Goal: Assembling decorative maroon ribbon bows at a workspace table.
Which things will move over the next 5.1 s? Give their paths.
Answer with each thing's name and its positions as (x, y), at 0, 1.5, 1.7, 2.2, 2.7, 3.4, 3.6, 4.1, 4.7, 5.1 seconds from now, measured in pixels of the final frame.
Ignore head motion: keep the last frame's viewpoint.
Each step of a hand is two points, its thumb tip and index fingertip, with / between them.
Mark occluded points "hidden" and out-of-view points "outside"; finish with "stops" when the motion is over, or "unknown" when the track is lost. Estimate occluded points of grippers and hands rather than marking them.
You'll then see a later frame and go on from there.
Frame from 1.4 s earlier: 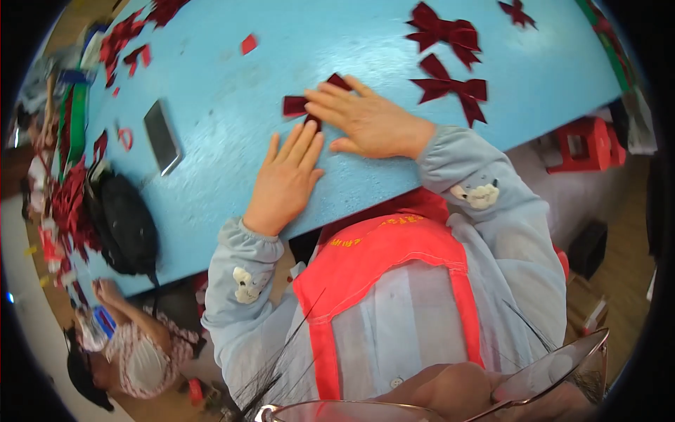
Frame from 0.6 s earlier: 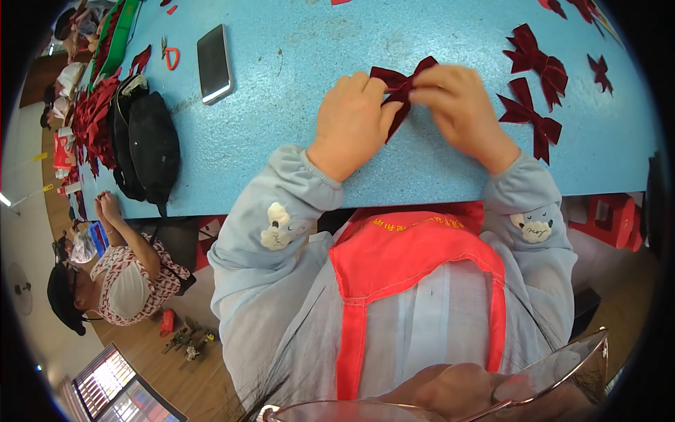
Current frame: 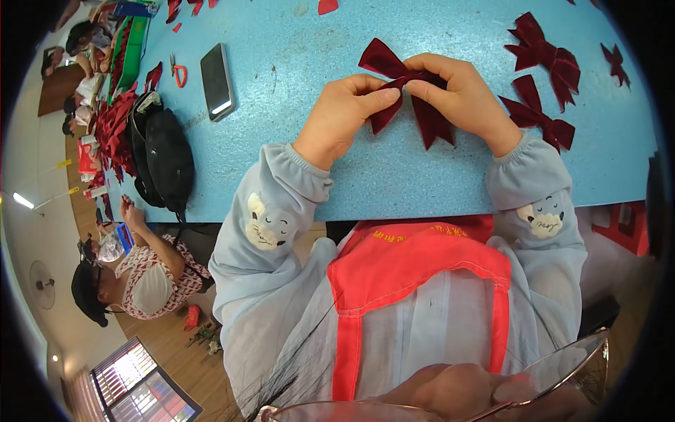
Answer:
maroon velvet bow: (407, 84) (416, 84) (416, 80) (413, 79) (424, 80) (416, 91) (389, 95) (378, 86) (401, 93) (407, 92)
left hand: (392, 89)/(392, 91) (409, 87)/(407, 88) (413, 86)/(406, 84) (410, 82)/(412, 89) (379, 110)/(381, 120) (383, 127)/(384, 128) (373, 150)/(370, 148) (398, 128)/(388, 86) (315, 110)/(312, 103) (372, 86)/(369, 70)
right hand: (412, 84)/(411, 70) (414, 79)/(405, 77) (413, 74)/(407, 72) (413, 76)/(410, 71) (422, 74)/(417, 68) (418, 91)/(411, 87) (415, 75)/(410, 61) (447, 107)/(440, 93) (470, 101)/(470, 96) (442, 70)/(434, 49)

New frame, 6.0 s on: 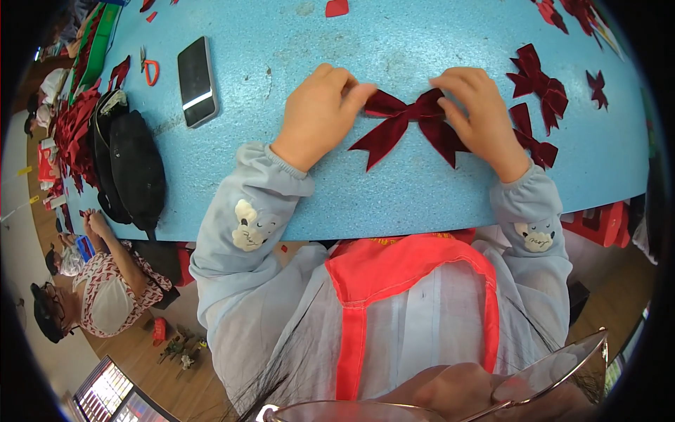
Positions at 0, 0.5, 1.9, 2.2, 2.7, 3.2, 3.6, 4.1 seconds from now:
maroon velvet bow: (409, 115) (410, 110) (376, 67) (376, 67) (368, 72) (377, 78) stops
left hand: (368, 100)/(357, 93) (383, 104)/(375, 86) (338, 77)/(327, 64) (365, 100)/(360, 92) (330, 85)/(336, 63) (332, 97)/(341, 76) (329, 107)/(340, 94) (351, 91)/(354, 78)
right hand: (444, 105)/(440, 88) (437, 105)/(441, 83) (515, 123)/(512, 101) (538, 120)/(538, 105) (418, 91)/(395, 77) (398, 93)/(369, 81) (402, 92)/(374, 90) (402, 81)/(379, 74)

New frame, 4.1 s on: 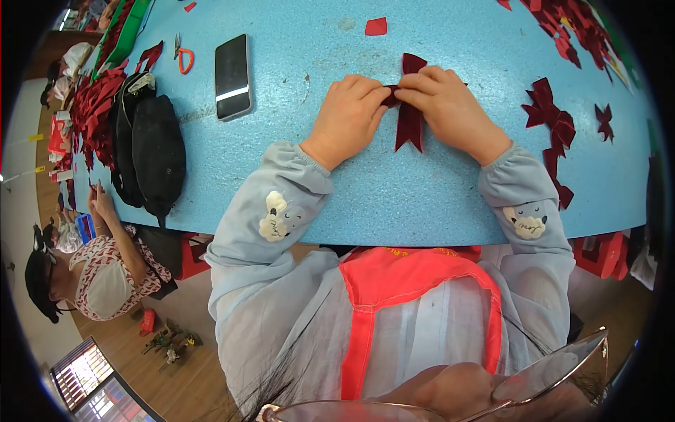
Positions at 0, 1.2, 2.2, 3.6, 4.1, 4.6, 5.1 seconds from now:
maroon velvet bow: (407, 97) (411, 71) (423, 75) (407, 70) (402, 69) (403, 70) (403, 65)
maroon velvet bow: (556, 179) (551, 170) (551, 118) stops
left hand: (384, 106)/(388, 94) (387, 82)/(392, 73) (539, 133)/(536, 125) (391, 59)/(394, 59) (368, 108)/(371, 97) (371, 121)/(375, 110) (370, 114)/(374, 100)
right hand: (431, 103)/(411, 94) (557, 174)/(562, 164) (566, 131)/(567, 118) (429, 60)/(423, 51) (441, 64)/(437, 56) outside outside

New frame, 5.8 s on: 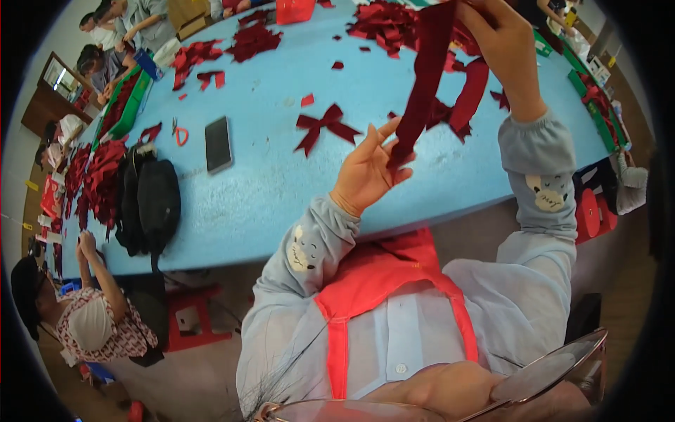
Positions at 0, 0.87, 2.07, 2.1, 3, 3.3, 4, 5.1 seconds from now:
long maroon ribbon strip: (427, 74) (404, 179) (380, 156) (379, 153) (385, 160) (382, 160) (374, 128) (404, 111)
left hand: (386, 135)/(404, 125) (363, 172)/(364, 158) (385, 140)/(387, 133) (382, 138)/(384, 129) (381, 147)/(389, 143) (379, 146)/(389, 138) (368, 109)/(378, 106) (382, 83)/(398, 83)
right hand: (468, 10)/(459, 2) (416, 171)/(412, 173) (406, 129)/(395, 132) (407, 125)/(396, 127) (394, 143)/(391, 140) (389, 144)/(390, 141) (374, 135)/(374, 124) (419, 107)/(408, 99)

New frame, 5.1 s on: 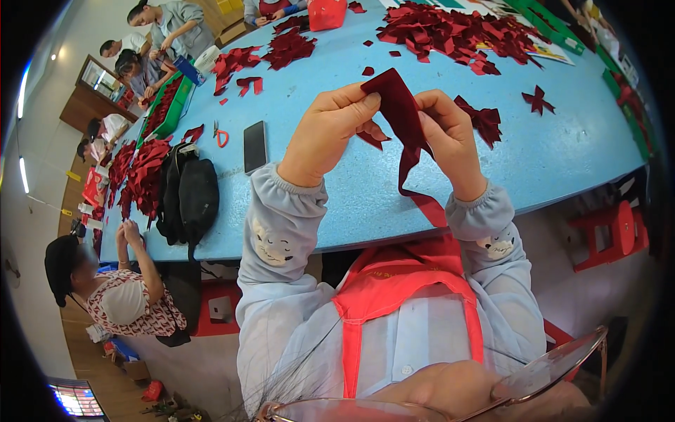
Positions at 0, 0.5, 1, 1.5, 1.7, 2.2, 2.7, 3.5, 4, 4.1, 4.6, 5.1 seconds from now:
long maroon ribbon strip: (404, 118) (402, 126) (397, 131) (395, 129) (394, 128) (395, 135) (395, 136) (392, 130) (398, 136) (399, 136) (394, 133) (342, 150)
left hand: (376, 94)/(397, 91) (394, 103)/(403, 103) (390, 104)/(398, 106) (386, 102)/(395, 102) (386, 104)/(395, 103) (393, 117)/(401, 111) (391, 112)/(402, 113) (380, 96)/(395, 105) (394, 108)/(403, 110) (398, 109)/(405, 111) (387, 111)/(396, 113) (321, 129)/(339, 123)
right hand: (421, 113)/(409, 106) (409, 119)/(405, 112) (421, 104)/(412, 95) (411, 113)/(409, 107) (406, 119)/(409, 111) (404, 112)/(404, 106) (405, 115)/(402, 115) (404, 111)/(400, 96) (402, 108)/(399, 107) (403, 106)/(400, 105) (404, 110)/(402, 103) (392, 174)/(385, 168)

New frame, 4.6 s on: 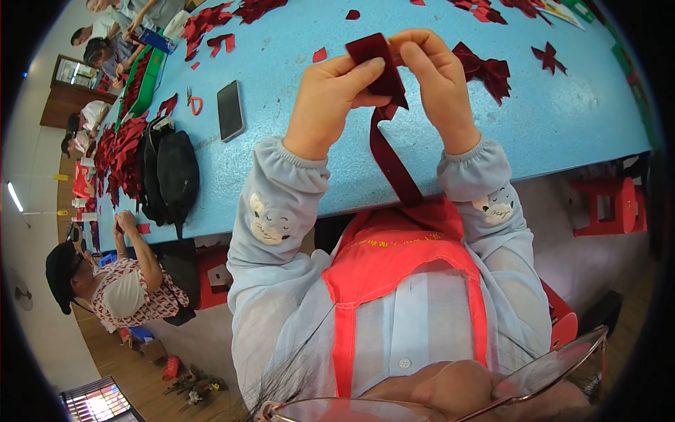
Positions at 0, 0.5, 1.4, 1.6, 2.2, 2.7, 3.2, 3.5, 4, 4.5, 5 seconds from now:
long maroon ribbon strip: (386, 87) (320, 111) (370, 138) (374, 138) (358, 129) (350, 124) (347, 125) (353, 125) (372, 134) (369, 129) (365, 129)
left hand: (377, 60)/(388, 62) (286, 92)/(312, 80) (365, 144)/(366, 131) (370, 156)/(371, 144) (352, 140)/(345, 124) (345, 135)/(337, 112) (338, 129)/(336, 113) (350, 135)/(344, 119) (368, 145)/(359, 136) (364, 136)/(359, 117) (360, 135)/(363, 116)
right hand: (399, 58)/(395, 50) (386, 135)/(376, 129) (383, 109)/(366, 99) (384, 105)/(370, 95) (369, 106)/(363, 113) (359, 111)/(355, 114) (361, 115)/(355, 104) (363, 116)/(358, 106) (373, 114)/(370, 108) (382, 116)/(380, 108) (394, 129)/(375, 113)

